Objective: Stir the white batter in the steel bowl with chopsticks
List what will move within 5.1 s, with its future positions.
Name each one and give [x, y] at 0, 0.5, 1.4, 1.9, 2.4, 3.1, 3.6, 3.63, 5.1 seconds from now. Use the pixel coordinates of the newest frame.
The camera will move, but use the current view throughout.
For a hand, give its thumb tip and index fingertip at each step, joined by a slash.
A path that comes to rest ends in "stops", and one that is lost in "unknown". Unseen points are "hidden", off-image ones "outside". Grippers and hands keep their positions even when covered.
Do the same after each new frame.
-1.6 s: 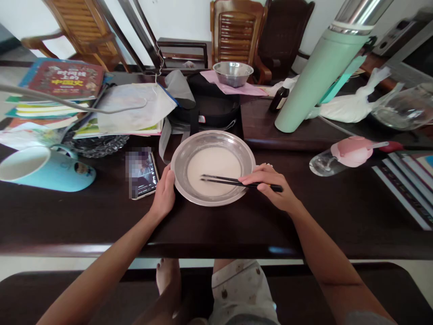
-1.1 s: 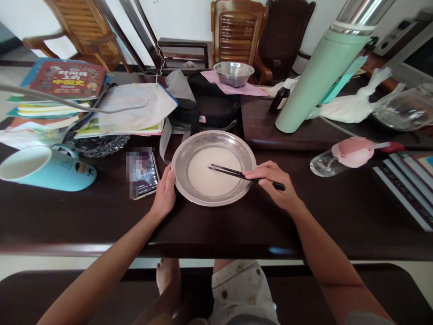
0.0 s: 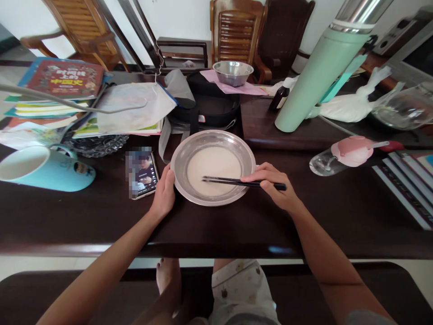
pair of black chopsticks: [244, 182] [248, 177] [258, 181] [247, 184] [244, 177] [246, 183] [246, 176] [249, 176] [245, 182]
right hand: [261, 181]/[245, 180] [262, 179]/[247, 178] [271, 173]/[252, 178] [264, 180]/[247, 183] [260, 181]/[245, 181] [264, 179]/[246, 182] [259, 180]/[247, 181] [262, 177]/[249, 180] [262, 186]/[247, 183]

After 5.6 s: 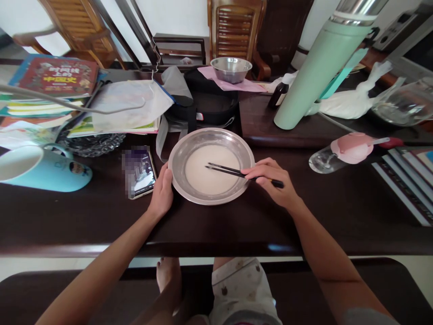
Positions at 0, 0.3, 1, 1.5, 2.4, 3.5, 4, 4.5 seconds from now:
pair of black chopsticks: [244, 174] [245, 182] [251, 182] [242, 179] [249, 174] [242, 176] [253, 174] [254, 182]
right hand: [257, 178]/[247, 182] [261, 179]/[248, 187] [267, 175]/[250, 184] [259, 180]/[245, 183] [262, 175]/[247, 177] [258, 179]/[244, 180] [265, 173]/[250, 177] [269, 173]/[250, 178]

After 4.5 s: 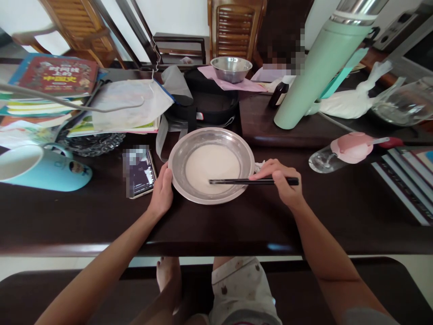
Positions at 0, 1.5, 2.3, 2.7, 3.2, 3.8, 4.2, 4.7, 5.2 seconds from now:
pair of black chopsticks: [254, 181] [253, 174] [256, 180] [254, 180] [242, 179] [256, 175] [258, 175] [248, 177] [249, 172]
right hand: [269, 172]/[250, 178] [264, 173]/[249, 177] [269, 171]/[250, 178] [267, 172]/[250, 177] [259, 177]/[244, 180] [267, 170]/[250, 175] [268, 169]/[250, 174] [264, 174]/[250, 182] [270, 180]/[259, 187]

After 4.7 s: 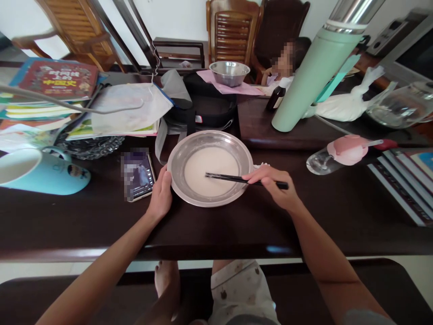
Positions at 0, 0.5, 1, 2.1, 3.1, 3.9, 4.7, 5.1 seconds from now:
pair of black chopsticks: [246, 180] [247, 174] [258, 176] [251, 176] [242, 178] [251, 174] [255, 174] [256, 176]
right hand: [263, 176]/[249, 185] [268, 182]/[257, 189] [281, 170]/[263, 184] [269, 170]/[254, 184] [260, 175]/[250, 188] [258, 174]/[257, 181] [263, 169]/[254, 180] [264, 169]/[252, 180]

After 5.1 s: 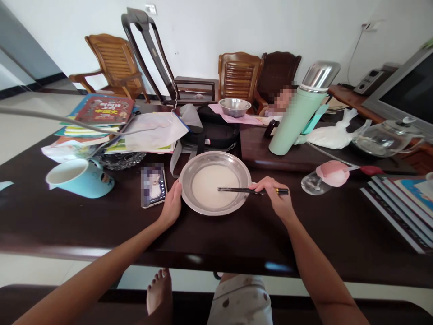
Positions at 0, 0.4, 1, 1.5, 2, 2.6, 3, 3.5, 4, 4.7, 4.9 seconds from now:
pair of black chopsticks: [253, 190] [252, 192] [243, 189] [249, 194] [239, 195] [249, 191] [250, 192] [240, 196] [241, 191] [238, 193] [252, 193]
right hand: [259, 184]/[250, 194] [258, 185]/[249, 196] [252, 190]/[245, 197] [255, 187]/[247, 198] [250, 192]/[244, 201] [255, 187]/[246, 197] [257, 187]/[246, 197] [252, 191]/[243, 200] [250, 192]/[243, 198] [249, 194]/[241, 200] [258, 187]/[247, 198]

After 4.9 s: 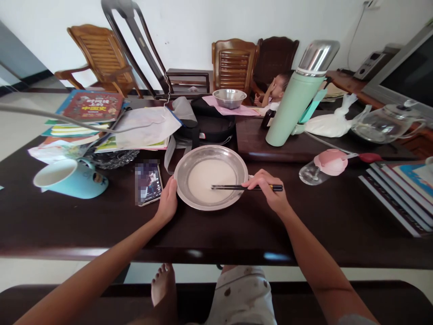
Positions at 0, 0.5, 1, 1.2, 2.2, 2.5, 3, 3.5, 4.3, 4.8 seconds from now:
pair of black chopsticks: [247, 187] [235, 190] [239, 184] [240, 191] [246, 186] [240, 184] [247, 188] [234, 188] [236, 183] [248, 187]
right hand: [253, 180]/[243, 192] [246, 186]/[238, 195] [247, 184]/[240, 193] [249, 183]/[241, 194] [252, 181]/[242, 191] [247, 183]/[239, 191] [253, 179]/[243, 192] [245, 186]/[238, 193] [245, 184]/[238, 191] [253, 179]/[242, 189]

